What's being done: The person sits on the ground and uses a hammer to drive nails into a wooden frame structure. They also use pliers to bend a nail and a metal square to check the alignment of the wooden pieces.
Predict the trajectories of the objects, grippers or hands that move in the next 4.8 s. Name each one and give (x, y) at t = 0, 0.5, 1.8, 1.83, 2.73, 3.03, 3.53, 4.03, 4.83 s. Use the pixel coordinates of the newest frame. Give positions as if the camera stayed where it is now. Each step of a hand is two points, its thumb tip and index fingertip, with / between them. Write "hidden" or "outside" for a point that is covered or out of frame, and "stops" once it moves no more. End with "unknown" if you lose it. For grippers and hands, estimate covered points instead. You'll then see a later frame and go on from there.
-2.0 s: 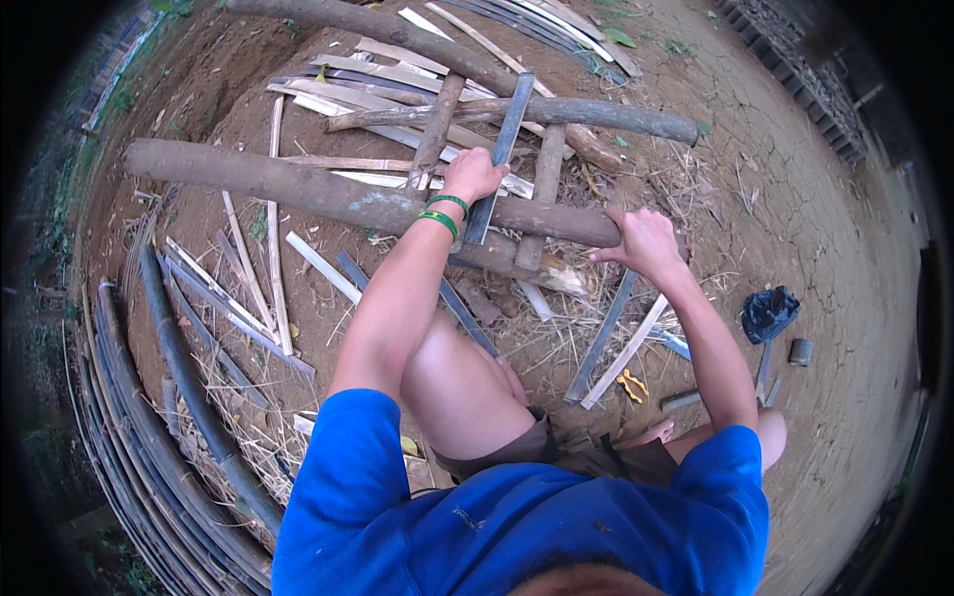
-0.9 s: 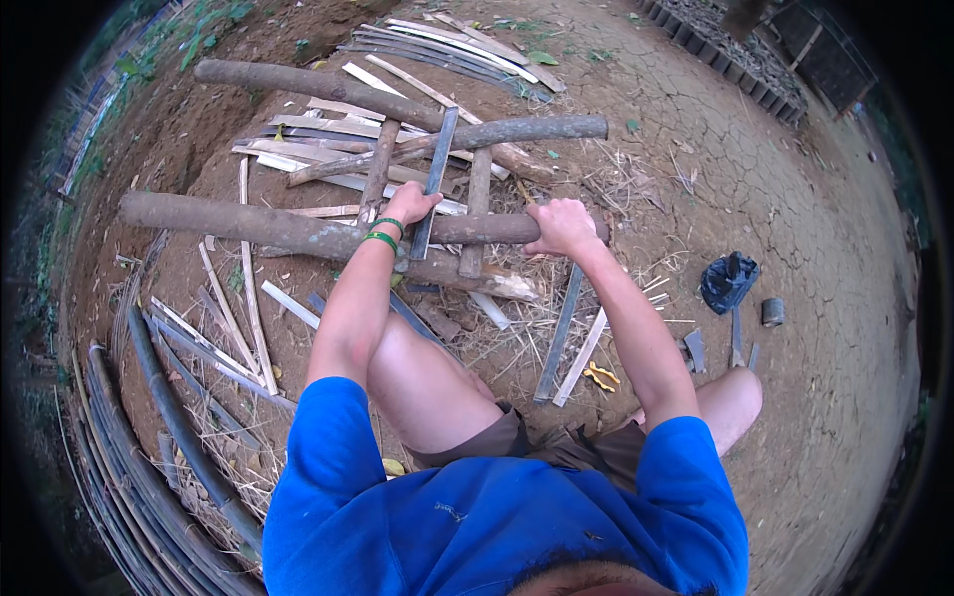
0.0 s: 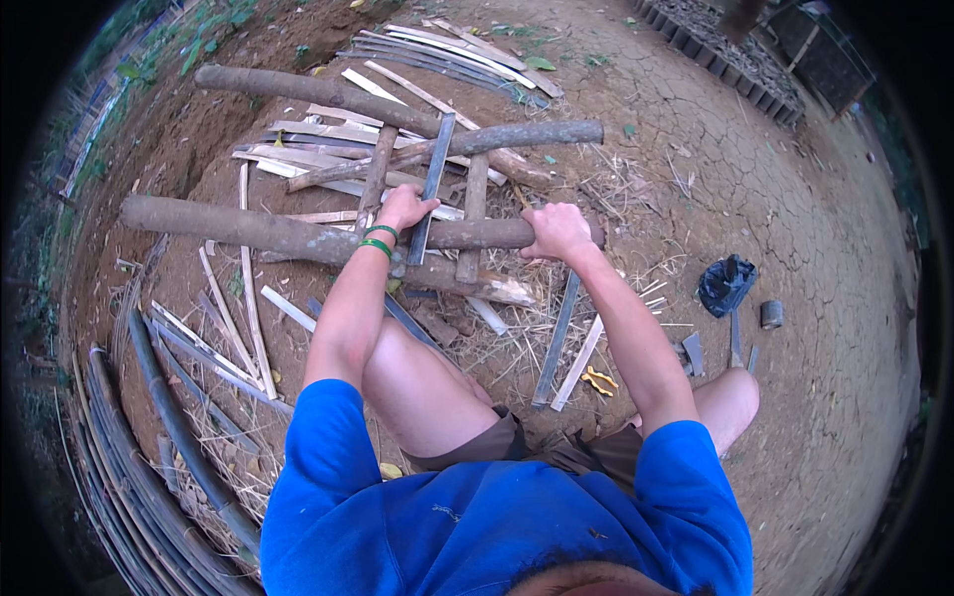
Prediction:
left hand: (437, 204)/(419, 197) (435, 206)/(421, 207) (438, 207)/(418, 213) (439, 207)/(420, 211) (437, 209)/(418, 211) (434, 210)/(414, 216) (435, 211)/(420, 216) (432, 211)/(417, 215) (424, 207)/(407, 213)
right hand: (525, 255)/(537, 227) (524, 254)/(536, 226) (527, 251)/(536, 222) (528, 250)/(537, 221) (525, 259)/(536, 224) (462, 272)/(467, 256) (458, 316)/(460, 311) (558, 293)/(561, 295) (635, 376)/(652, 380)

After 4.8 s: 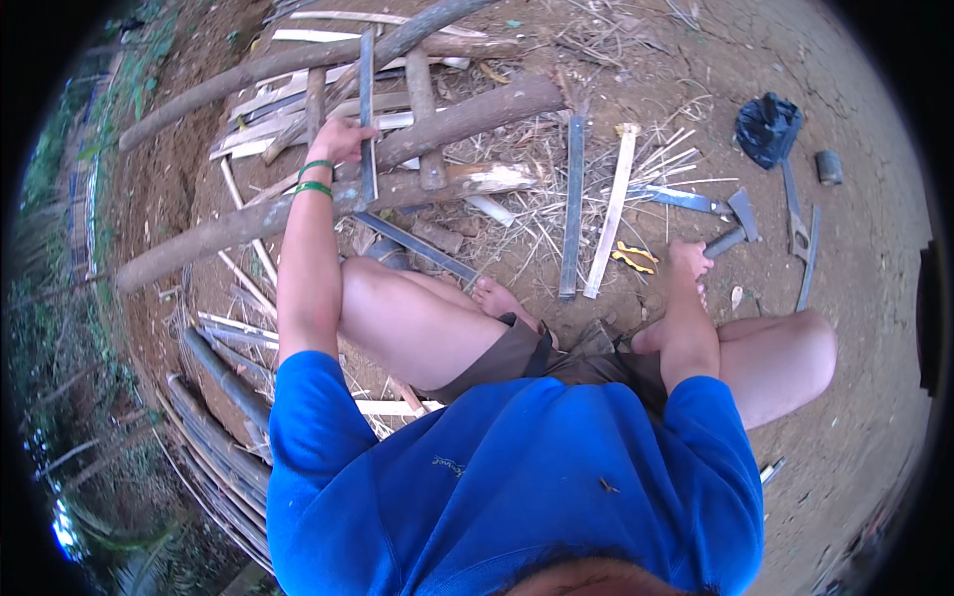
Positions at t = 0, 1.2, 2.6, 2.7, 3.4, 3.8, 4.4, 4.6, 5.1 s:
left hand: (375, 130)/(362, 143) (380, 131)/(364, 140) (373, 127)/(368, 130) (373, 126)/(369, 129) (381, 118)/(377, 124) (374, 123)/(366, 132) (368, 125)/(361, 133) (378, 125)/(371, 131) (380, 124)/(373, 131)
right hand: (680, 243)/(702, 246) (620, 198)/(627, 190) (651, 211)/(655, 207) (653, 212)/(657, 208) (699, 184)/(703, 176) (760, 217)/(767, 213) (742, 255)/(755, 265) (740, 250)/(757, 262) (744, 243)/(755, 256)

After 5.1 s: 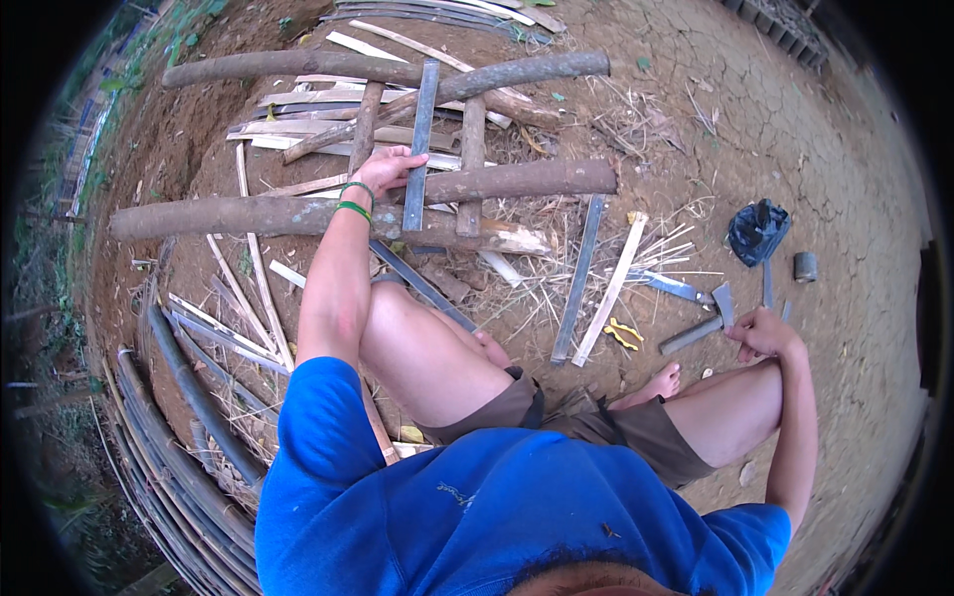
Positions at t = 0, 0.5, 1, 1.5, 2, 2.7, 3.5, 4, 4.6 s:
bamboo slat with a dark gray side and a pale side: (420, 145) (418, 143) (420, 144) (419, 143) (411, 143) (416, 140) (417, 143) (407, 109) (728, 209)
hatchet with a dark wooden handle: (704, 328) (704, 328) (704, 328) (704, 328) (704, 328) (700, 331) (698, 328) (690, 297) (795, 294)
left hand: (428, 156)/(419, 161) (427, 156)/(418, 161) (428, 154)/(419, 145) (426, 150)/(410, 131) (419, 148)/(408, 133) (425, 143)/(413, 128) (426, 146)/(412, 130) (417, 91)/(417, 95) (741, 204)/(728, 187)
right hand: (729, 330)/(736, 341) (729, 331)/(738, 342) (730, 327)/(737, 336) (728, 322)/(733, 333) (728, 318)/(732, 328) (676, 322)/(694, 320) (686, 326)/(684, 331) (682, 292)/(672, 305) (780, 304)/(774, 290)

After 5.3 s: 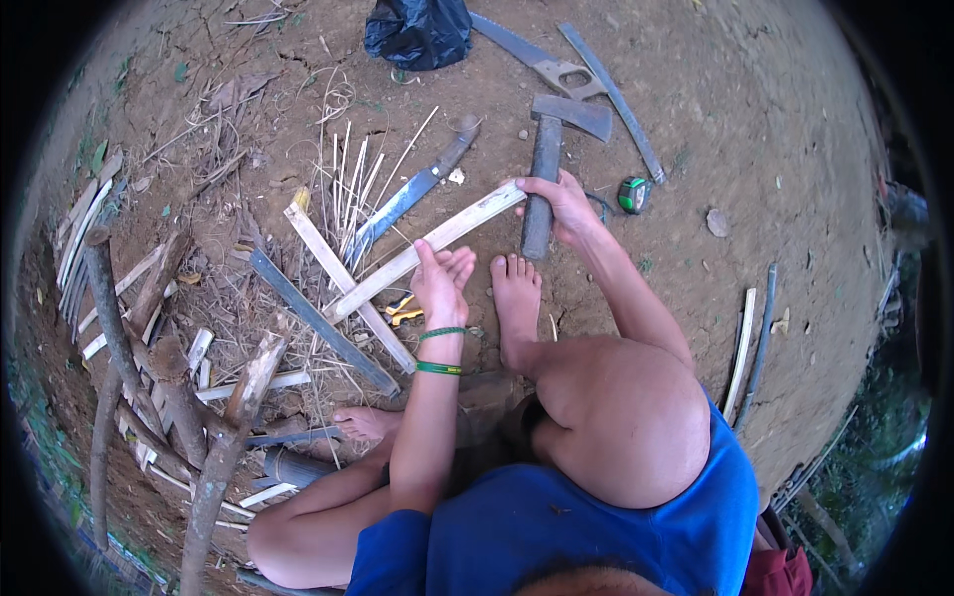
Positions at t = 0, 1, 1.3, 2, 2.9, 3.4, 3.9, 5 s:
bamboo slat with a dark gray side and a pale side: (428, 246) (412, 226) (434, 214) (430, 204) (421, 203) (425, 204) (442, 182) (426, 190)
hatchet with a dark wooden handle: (547, 156) (569, 159) (565, 190) (550, 165) (560, 173) (583, 158) stops
left hand: (425, 239)/(445, 259) (475, 211)/(483, 170) (486, 190)/(487, 156) (487, 180)/(491, 146) (479, 179)/(491, 147) (479, 156)/(469, 145) (473, 148)/(469, 153) (461, 150)/(448, 172)
right hand: (521, 179)/(526, 175) (553, 183)/(564, 187) (556, 208)/(567, 213) (542, 177)/(558, 185) (551, 175)/(558, 196) (571, 169)/(578, 187) (498, 122)/(507, 129) (495, 124)/(494, 147)

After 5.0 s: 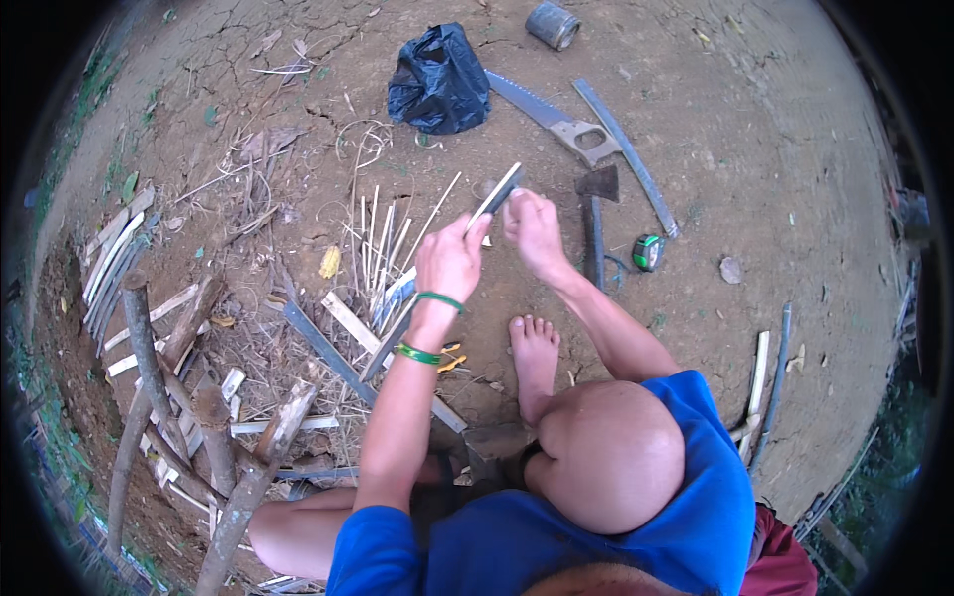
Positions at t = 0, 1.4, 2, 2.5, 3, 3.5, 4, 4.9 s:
bamboo slat with a dark gray side and a pale side: (450, 259) (377, 295) (429, 283) (473, 281) (468, 275) (464, 277) (465, 275) (489, 268)
hatchet with a dark wooden handle: (593, 221) (593, 221) (593, 221) (599, 218) (583, 233) (589, 221) (580, 234) (542, 205)
left hand: (482, 222)/(470, 241) (293, 299)/(316, 275) (462, 284)/(431, 265) (495, 246)/(489, 277) (498, 240)/(482, 257) (498, 237)/(482, 255) (503, 240)/(485, 257) (489, 247)/(485, 289)
right hand: (514, 194)/(513, 217) (468, 305)/(468, 306) (526, 242)/(519, 254) (588, 231)/(605, 228) (578, 232)/(590, 233) (575, 221)/(586, 228) (574, 227)/(587, 235) (542, 201)/(549, 197)

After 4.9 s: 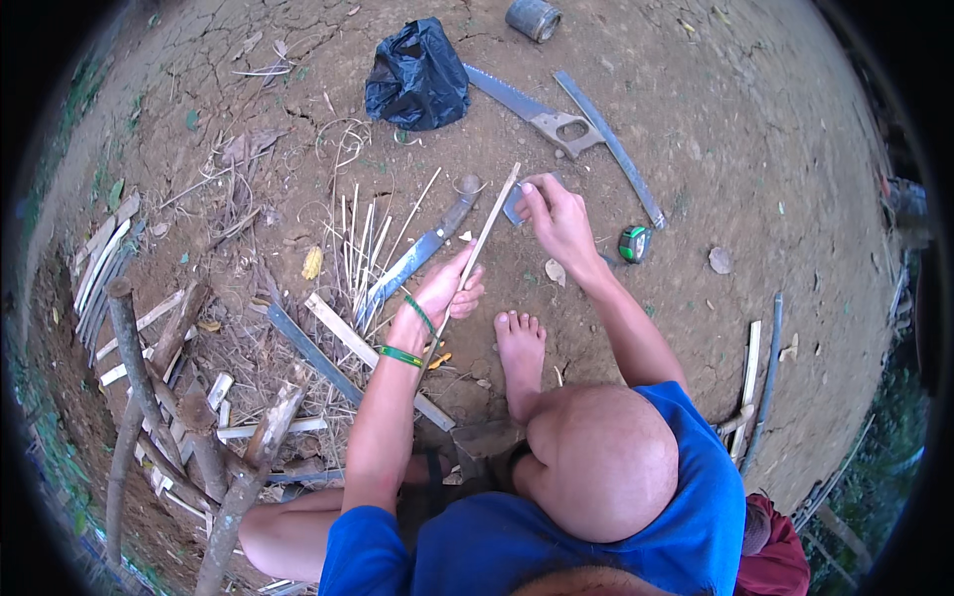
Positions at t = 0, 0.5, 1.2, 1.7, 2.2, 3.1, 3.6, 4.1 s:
bamboo slat with a dark gray side and a pale side: (471, 264) (460, 265) (185, 442) (161, 483) (179, 516) (209, 502) (140, 439) (149, 475)
hatchet with a dark wooden handle: (525, 198) (551, 202) stops
yellow-handled pliers: (437, 361) (437, 361) (416, 362) (362, 318) (185, 570) (217, 572) (154, 591) hidden
left hand: (470, 242)/(467, 285) (469, 252)/(459, 282) (104, 428)/(170, 394) (169, 509)/(181, 469) (184, 540)/(193, 498) (211, 523)/(220, 483) (126, 467)/(177, 416) (124, 522)/(178, 437)
right hand: (523, 194)/(530, 190) (499, 196)/(506, 197) (438, 365)/(419, 342) (392, 320)/(394, 308) (267, 529)/(217, 506) (239, 530)/(265, 490) (154, 487)/(179, 481) outside/(213, 592)

